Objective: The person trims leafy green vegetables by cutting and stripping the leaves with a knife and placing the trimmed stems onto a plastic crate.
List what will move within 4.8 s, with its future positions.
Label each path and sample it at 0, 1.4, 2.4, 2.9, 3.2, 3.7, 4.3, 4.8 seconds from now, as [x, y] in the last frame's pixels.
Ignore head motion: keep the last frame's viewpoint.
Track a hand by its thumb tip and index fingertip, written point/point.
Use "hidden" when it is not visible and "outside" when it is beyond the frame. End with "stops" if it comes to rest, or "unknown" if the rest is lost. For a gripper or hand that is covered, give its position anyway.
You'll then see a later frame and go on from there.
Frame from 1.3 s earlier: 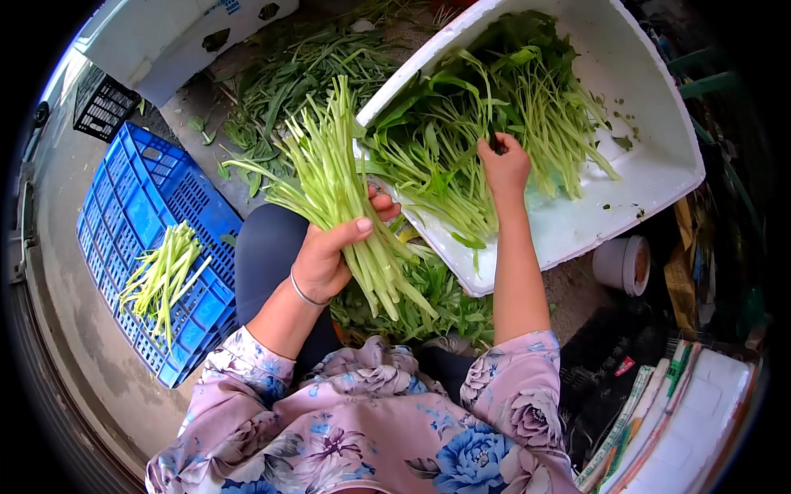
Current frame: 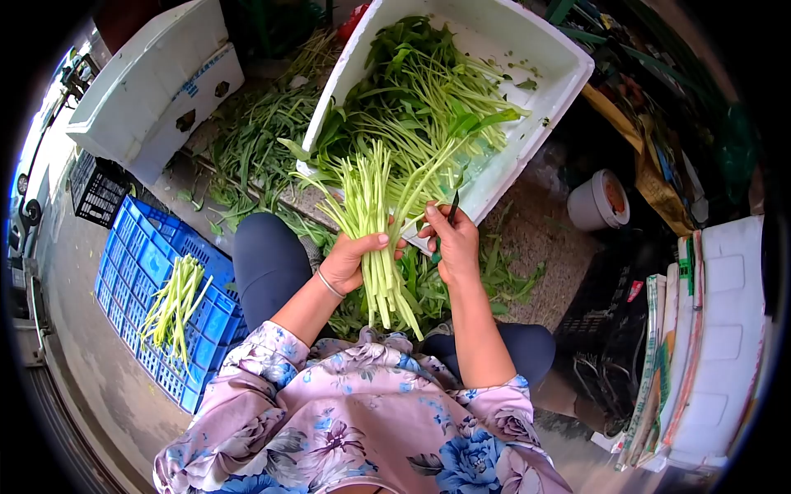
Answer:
bundle of trimmed green stems: [374, 235] [374, 237] [373, 244] [369, 248] [364, 251] [363, 256] [352, 236] [350, 237]
small green-handled knife: [452, 212] [484, 229] [425, 253] [420, 249] [423, 268] [417, 226] [428, 154] hidden
leafy green stalk: [433, 170] [439, 225] [430, 220] [419, 226] [401, 210] [406, 214] hidden hidden
left hand: [386, 237]/[392, 220] [393, 265]/[389, 240] [390, 259]/[391, 239] [385, 251]/[387, 238] [380, 252]/[380, 240] [380, 272]/[383, 252] [360, 239]/[370, 225] [359, 243]/[372, 228]
right hand: [430, 208]/[432, 204] [498, 216]/[476, 208] [402, 254]/[408, 237] [407, 243]/[405, 238] [427, 240]/[427, 229] [401, 227]/[402, 235] [416, 158]/[424, 149] [425, 163]/[429, 169]

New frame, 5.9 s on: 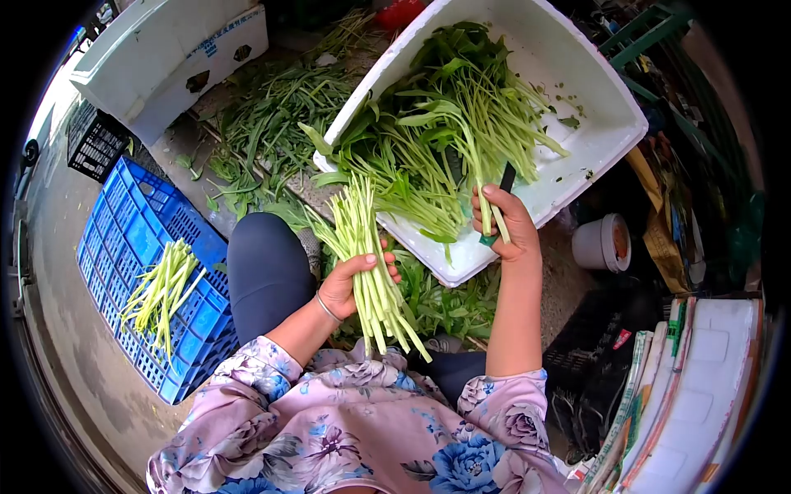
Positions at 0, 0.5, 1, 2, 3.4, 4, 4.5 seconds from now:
bundle of trimmed green stems: [367, 262] [413, 280] [402, 283] [424, 287] [431, 299] [408, 275] [410, 241]
small green-handled knife: [503, 191] [446, 294] [468, 302] [513, 318] [533, 324] [513, 313] [497, 305]
pair of leafy green stalks: [473, 161] [450, 227] [429, 267] [466, 280] [479, 307] [437, 275] [444, 273]
left hand: [374, 259]/[385, 243] [423, 298]/[435, 270] [410, 304]/[425, 273] [393, 321]/[422, 311] [412, 329]/[438, 320] [394, 284]/[425, 274] [406, 223]/[427, 202]
right hand: [486, 189]/[477, 190] [432, 295]/[435, 283] [433, 312]/[429, 311] [512, 300]/[474, 281] [524, 300]/[493, 274] [511, 283]/[528, 278] [487, 298]/[467, 285]

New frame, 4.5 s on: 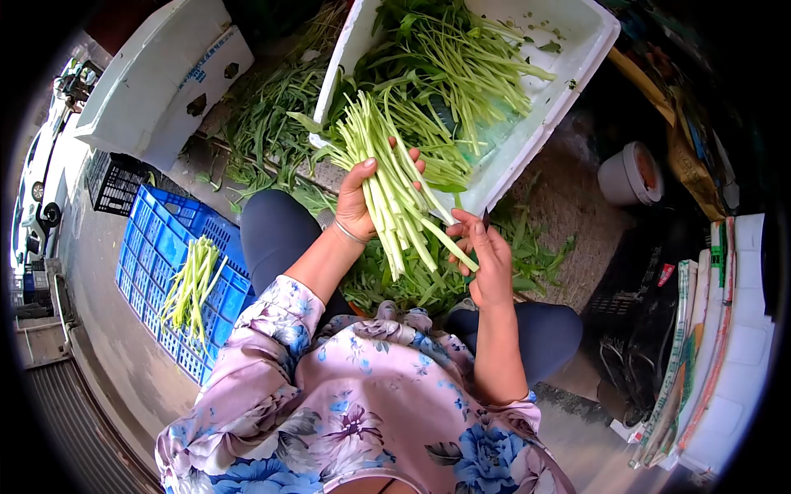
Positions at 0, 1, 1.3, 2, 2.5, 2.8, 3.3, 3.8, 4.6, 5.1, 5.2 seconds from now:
bundle of trimmed green stems: [386, 179] [361, 181] [358, 175] [474, 161] [582, 169] [584, 220] [575, 250] [574, 256] [613, 225] [596, 192] [565, 183]
small green-handled knife: [484, 224] [463, 215] [457, 213] [496, 245] stops
pair of leafy green stalks: [426, 204] [395, 195] hidden hidden hidden hidden hidden hidden hidden hidden hidden
pile of stripped green leaves: [433, 269] [433, 269] [433, 269] [433, 269] [494, 240] [474, 244] stops
left hand: [374, 161]/[397, 141] [350, 166]/[374, 143] [347, 166]/[365, 135] [486, 181]/[477, 124] [589, 214]/[579, 164] [584, 252]/[591, 232] [577, 241]/[576, 245] [570, 252]/[579, 241] [615, 260]/[617, 253] [615, 255]/[614, 228] [596, 252]/[593, 226]
right hand: [478, 222]/[458, 215] [410, 227]/[415, 237] [457, 207]/[456, 215] [592, 269]/[588, 276] [509, 232]/[512, 227] [591, 257]/[604, 234] [558, 251]/[573, 244] [555, 247]/[565, 241] [630, 274]/[622, 262] [604, 269]/[616, 270] [588, 268]/[599, 269]

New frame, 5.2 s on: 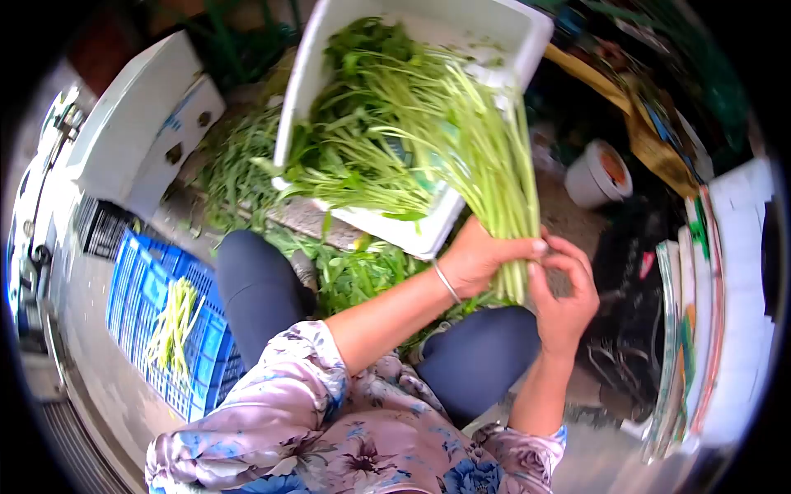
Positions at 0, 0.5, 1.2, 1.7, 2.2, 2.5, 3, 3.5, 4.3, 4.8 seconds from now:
bundle of trimmed green stems: [494, 185] [401, 158] [361, 264] [376, 316] [393, 296] [403, 290] [410, 284] [411, 269] [434, 288] [442, 293]
small green-handled knife: [469, 268] [469, 268] [469, 268] [469, 268] [469, 268] [469, 268] hidden hidden [439, 301] [468, 317]
left hand: [538, 247]/[534, 222] [432, 243]/[427, 204] [399, 352]/[427, 288] [389, 339]/[404, 319] [404, 316]/[409, 289] [407, 312]/[407, 276] [413, 307]/[413, 280] [409, 302]/[418, 279] [428, 317]/[444, 291] [426, 321]/[443, 302]
right hand: [535, 266]/[546, 265] [408, 272]/[438, 214] [435, 303]/[433, 286] [432, 306]/[436, 252] [468, 271]/[466, 271] [425, 290]/[435, 291] [478, 250]/[474, 256] [471, 259]/[476, 264] [463, 303]/[466, 277] [488, 314]/[491, 293]

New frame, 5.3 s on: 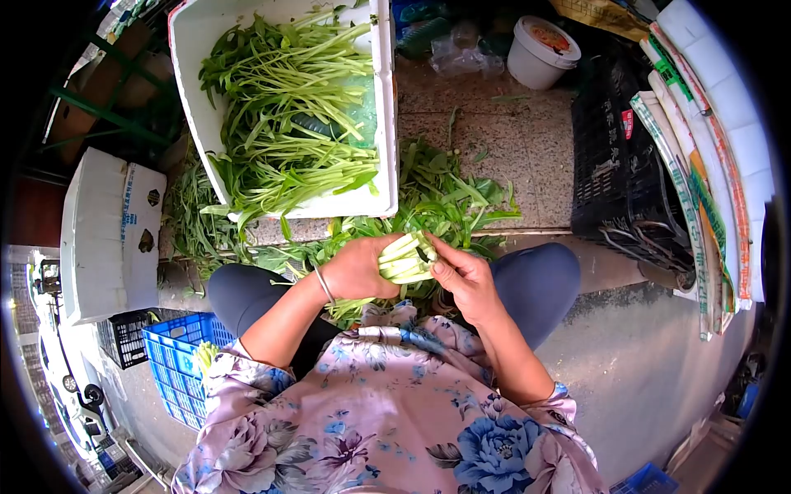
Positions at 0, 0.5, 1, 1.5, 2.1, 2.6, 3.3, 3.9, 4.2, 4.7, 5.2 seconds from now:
bundle of trimmed green stems: [389, 266] [365, 256] [371, 255] [372, 251] [161, 309] [194, 368] [204, 371] stops
small green-handled knife: [426, 253] [428, 260] [455, 254] [417, 251] [407, 214] [399, 185] outside outside outside hidden hidden
left hand: [396, 289]/[407, 250] [386, 270]/[391, 231] [390, 268]/[389, 223] [396, 261]/[390, 218] [185, 261]/[165, 237] [203, 360]/[188, 347] [168, 296]/[152, 279] [299, 155]/[298, 139] [301, 154]/[300, 139] [291, 169]/[288, 158] [281, 188]/[280, 177]
right hand: [430, 267]/[426, 238] [431, 266]/[435, 235] [452, 253]/[460, 225] [421, 264]/[419, 240] [428, 159]/[434, 135] [363, 186]/[375, 172] outside outside outside [293, 73]/[298, 71] [292, 105]/[296, 96]

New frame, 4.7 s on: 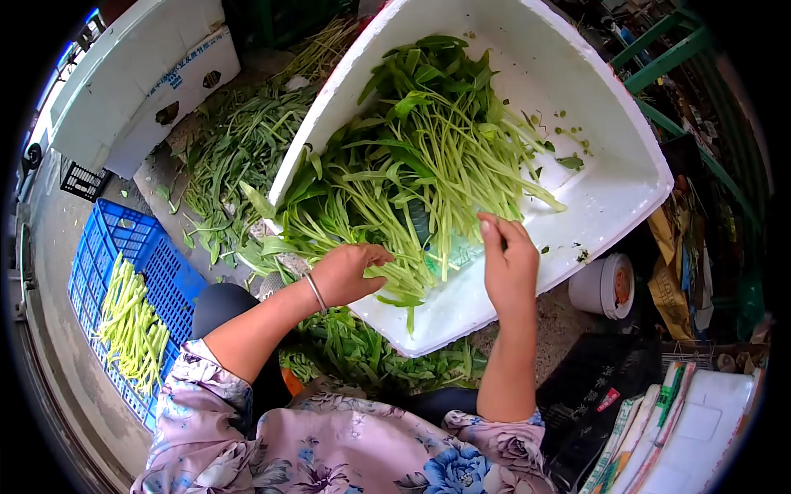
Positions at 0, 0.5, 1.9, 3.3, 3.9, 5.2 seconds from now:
small green-handled knife: hidden hidden hidden [371, 430] [384, 338] hidden
leafy green stalk: hidden [443, 185] [313, 340] [264, 385] [280, 366] [316, 328]
left hand: [381, 281]/[386, 260] [360, 297]/[364, 277] [317, 343]/[326, 337] [298, 397]/[294, 392] [270, 392]/[267, 374] [335, 335]/[343, 333]
right hand: [490, 225]/[490, 216] [441, 223]/[452, 215] [391, 391]/[402, 390] [366, 414]/[358, 393] [369, 343]/[383, 335] [401, 323]/[402, 325]

